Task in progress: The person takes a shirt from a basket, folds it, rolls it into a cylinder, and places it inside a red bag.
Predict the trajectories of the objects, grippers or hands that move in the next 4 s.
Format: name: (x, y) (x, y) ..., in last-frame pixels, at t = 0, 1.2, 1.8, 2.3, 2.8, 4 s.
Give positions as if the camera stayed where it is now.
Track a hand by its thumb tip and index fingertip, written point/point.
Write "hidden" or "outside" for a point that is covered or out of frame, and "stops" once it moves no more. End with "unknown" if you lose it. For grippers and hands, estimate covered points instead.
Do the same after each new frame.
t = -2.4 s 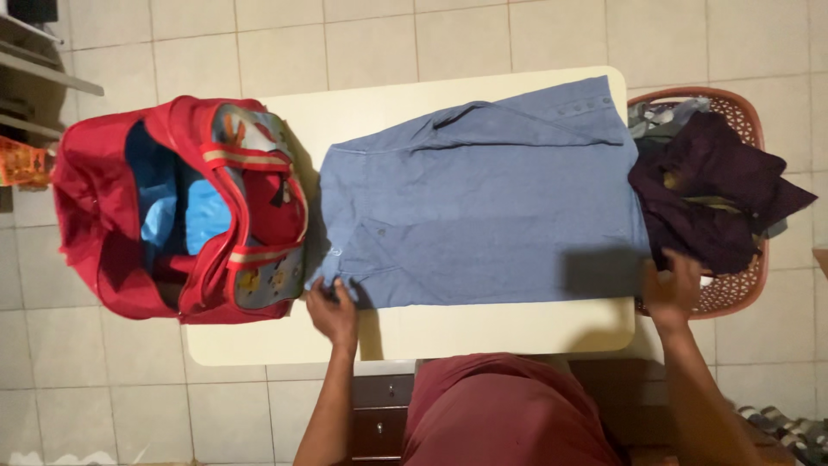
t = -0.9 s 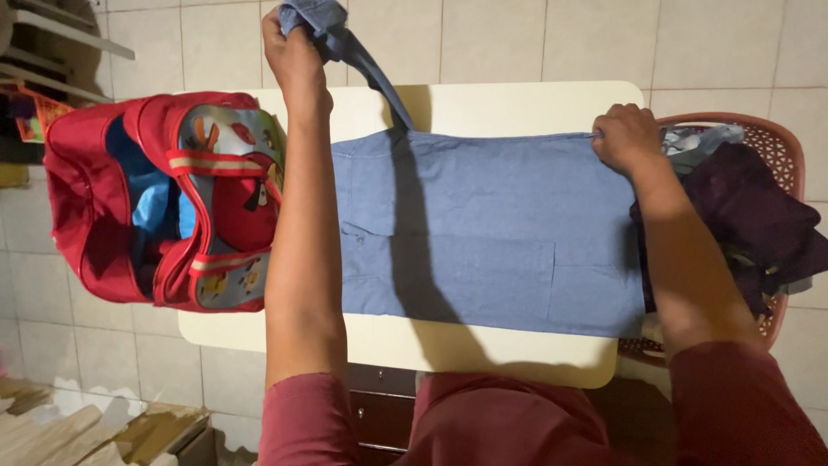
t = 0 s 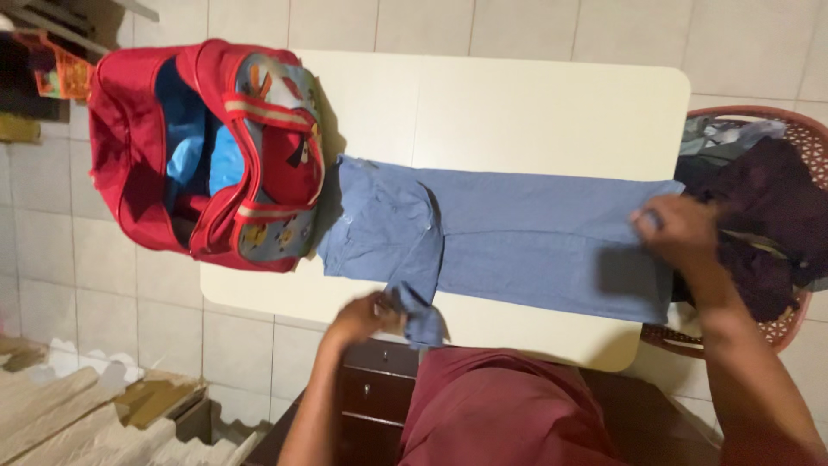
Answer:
blue long-sleeved embroidered shirt: (498, 239) (492, 240) (503, 181) (494, 180) (492, 184) (491, 188)
left hand: (403, 320)/(386, 305) (345, 166)/(347, 165) (345, 114)/(339, 102) (427, 168)/(412, 175) (407, 183)/(401, 178) (381, 207)/(386, 212)
right hand: (640, 215)/(650, 215) (652, 200)/(661, 187) (694, 132)/(693, 128) (519, 206)/(519, 202) (438, 263)/(448, 251) (432, 330)/(440, 304)

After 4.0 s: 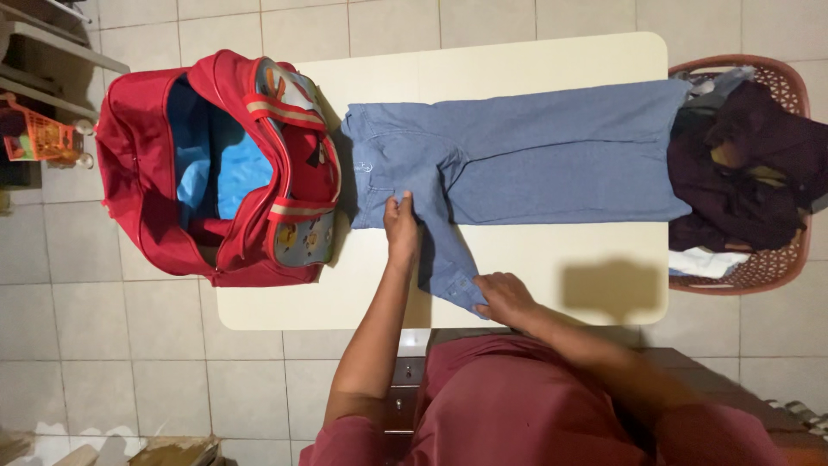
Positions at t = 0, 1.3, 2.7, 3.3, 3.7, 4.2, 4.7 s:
blue long-sleeved embroidered shirt: (512, 160) (525, 180) (542, 168) (527, 158) stops
left hand: (410, 195)/(413, 200) (502, 351)/(504, 311) (510, 270)/(486, 239) (443, 167)/(424, 149) (450, 159)/(447, 144) (444, 179)/(441, 168) (441, 180)/(433, 167)
right hand: (475, 309)/(478, 283) (524, 342)/(518, 336) (557, 232)/(553, 216) outside outside (645, 125)/(614, 123) (642, 140)/(614, 126)

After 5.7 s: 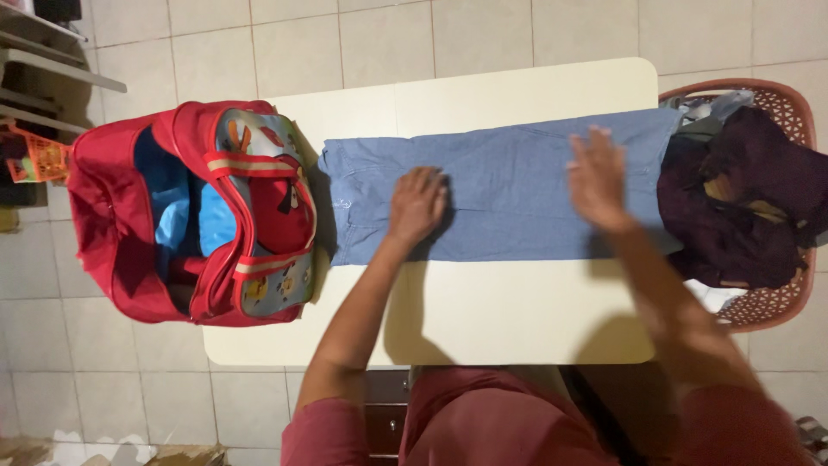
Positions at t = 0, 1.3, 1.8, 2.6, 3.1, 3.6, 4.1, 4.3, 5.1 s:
blue long-sleeved embroidered shirt: (494, 194) (494, 204) (489, 195) (502, 197) (464, 212) (430, 207) stops
left hand: (444, 190)/(440, 174) (389, 234)/(367, 208) (488, 264)/(481, 228) (562, 260)/(550, 205) (554, 252)/(528, 225) (413, 268)/(423, 263) (397, 259)/(407, 257) (389, 271)/(398, 262) (369, 278)/(378, 285)
right hand: (572, 163)/(573, 136) (608, 232)/(628, 211) (651, 246)/(643, 269) (705, 228)/(690, 198) (514, 217)/(515, 202) (446, 196)/(447, 189) (411, 149)/(420, 141) (396, 147)/(408, 154) (380, 155)/(382, 148)

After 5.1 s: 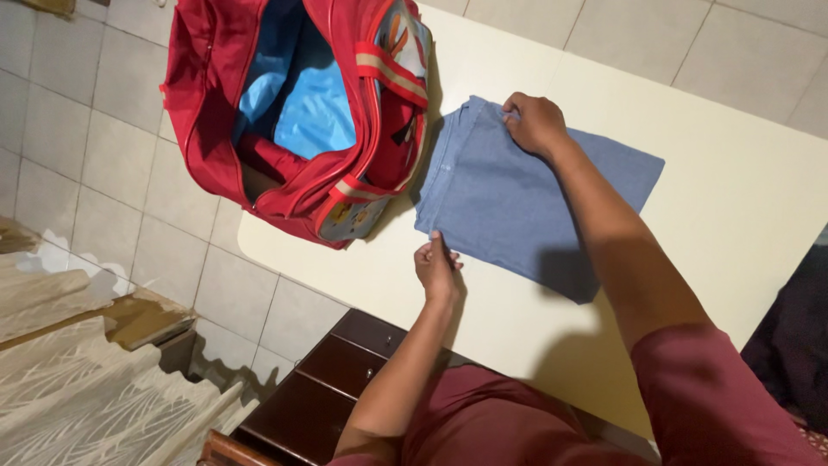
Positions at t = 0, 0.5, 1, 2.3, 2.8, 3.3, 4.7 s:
left hand: (437, 234)/(441, 244) (473, 234)/(483, 248) (454, 234)/(460, 240) (474, 156)/(460, 147) (476, 129)/(471, 120) (524, 149)/(517, 114) (619, 139)/(634, 129)
right hand: (506, 119)/(510, 112) (508, 125)/(512, 115) (514, 119)/(512, 115) (562, 233)/(589, 207) (569, 222)/(589, 201) (577, 181)/(602, 152) (591, 252)/(599, 250)

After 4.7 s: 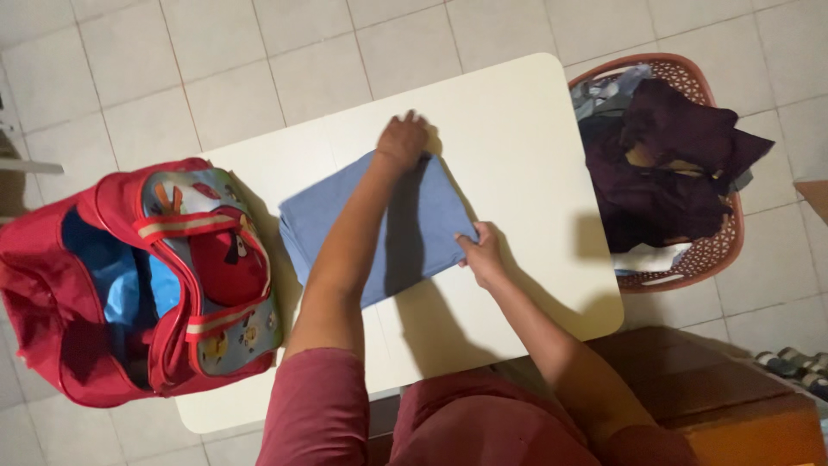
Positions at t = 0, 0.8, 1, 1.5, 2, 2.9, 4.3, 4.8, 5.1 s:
blue long-sleeved embroidered shirt: (379, 223) (465, 178) (462, 201) (453, 197) (451, 200) (452, 202) (448, 205) (449, 208) (440, 213)
left hand: (416, 144)/(421, 130) (417, 260)/(413, 252) (424, 306)/(417, 290) (403, 219)/(393, 225) (392, 211)/(393, 214) (382, 203)/(380, 224) (399, 258)/(397, 262) (400, 260)/(399, 271) (411, 277)/(412, 289)
right hand: (458, 237)/(464, 229) (526, 261)/(518, 253) (530, 291)/(524, 274) (507, 184)/(519, 170) (499, 164)/(508, 155) (495, 152)/(506, 152) (515, 208)/(517, 205) (506, 253)/(517, 256) (512, 235)/(516, 235)

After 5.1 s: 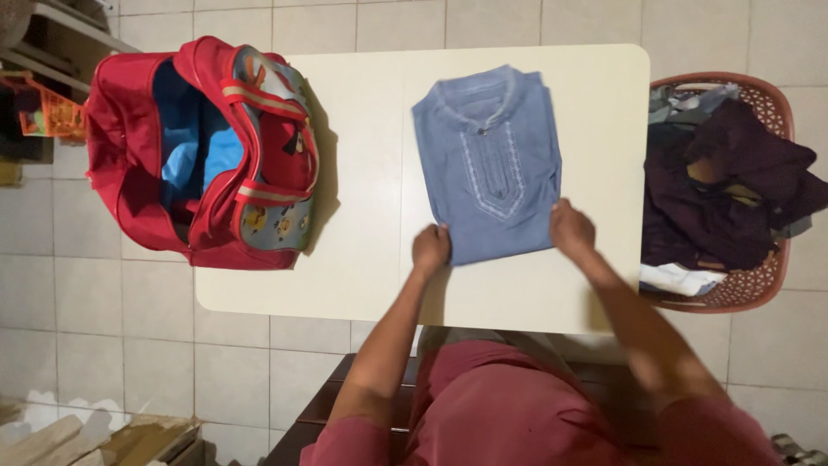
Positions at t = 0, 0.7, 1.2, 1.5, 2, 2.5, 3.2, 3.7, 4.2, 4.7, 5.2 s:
blue long-sleeved embroidered shirt: (489, 168) (481, 169) (491, 166) (502, 168) (507, 184) (508, 188) (508, 169) (507, 172) (506, 167) (497, 168) (495, 167)
left hand: (444, 224)/(441, 237) (435, 159)/(426, 146) (424, 155)/(407, 132) (436, 209)/(415, 195) (426, 247)/(447, 227) (427, 243)/(443, 230) (446, 210)/(440, 218) (445, 213)/(437, 216) (461, 223)/(465, 206) (479, 224)/(486, 200) (485, 216)/(486, 201)
right hand: (554, 208)/(558, 210) (505, 171)/(523, 143) (523, 182)/(532, 146) (535, 147)/(530, 117) (576, 253)/(554, 241) (561, 260)/(551, 248) (560, 228)/(569, 222) (505, 244)/(502, 225) (507, 227)/(504, 215) (500, 208)/(504, 206) (502, 228)/(504, 204)

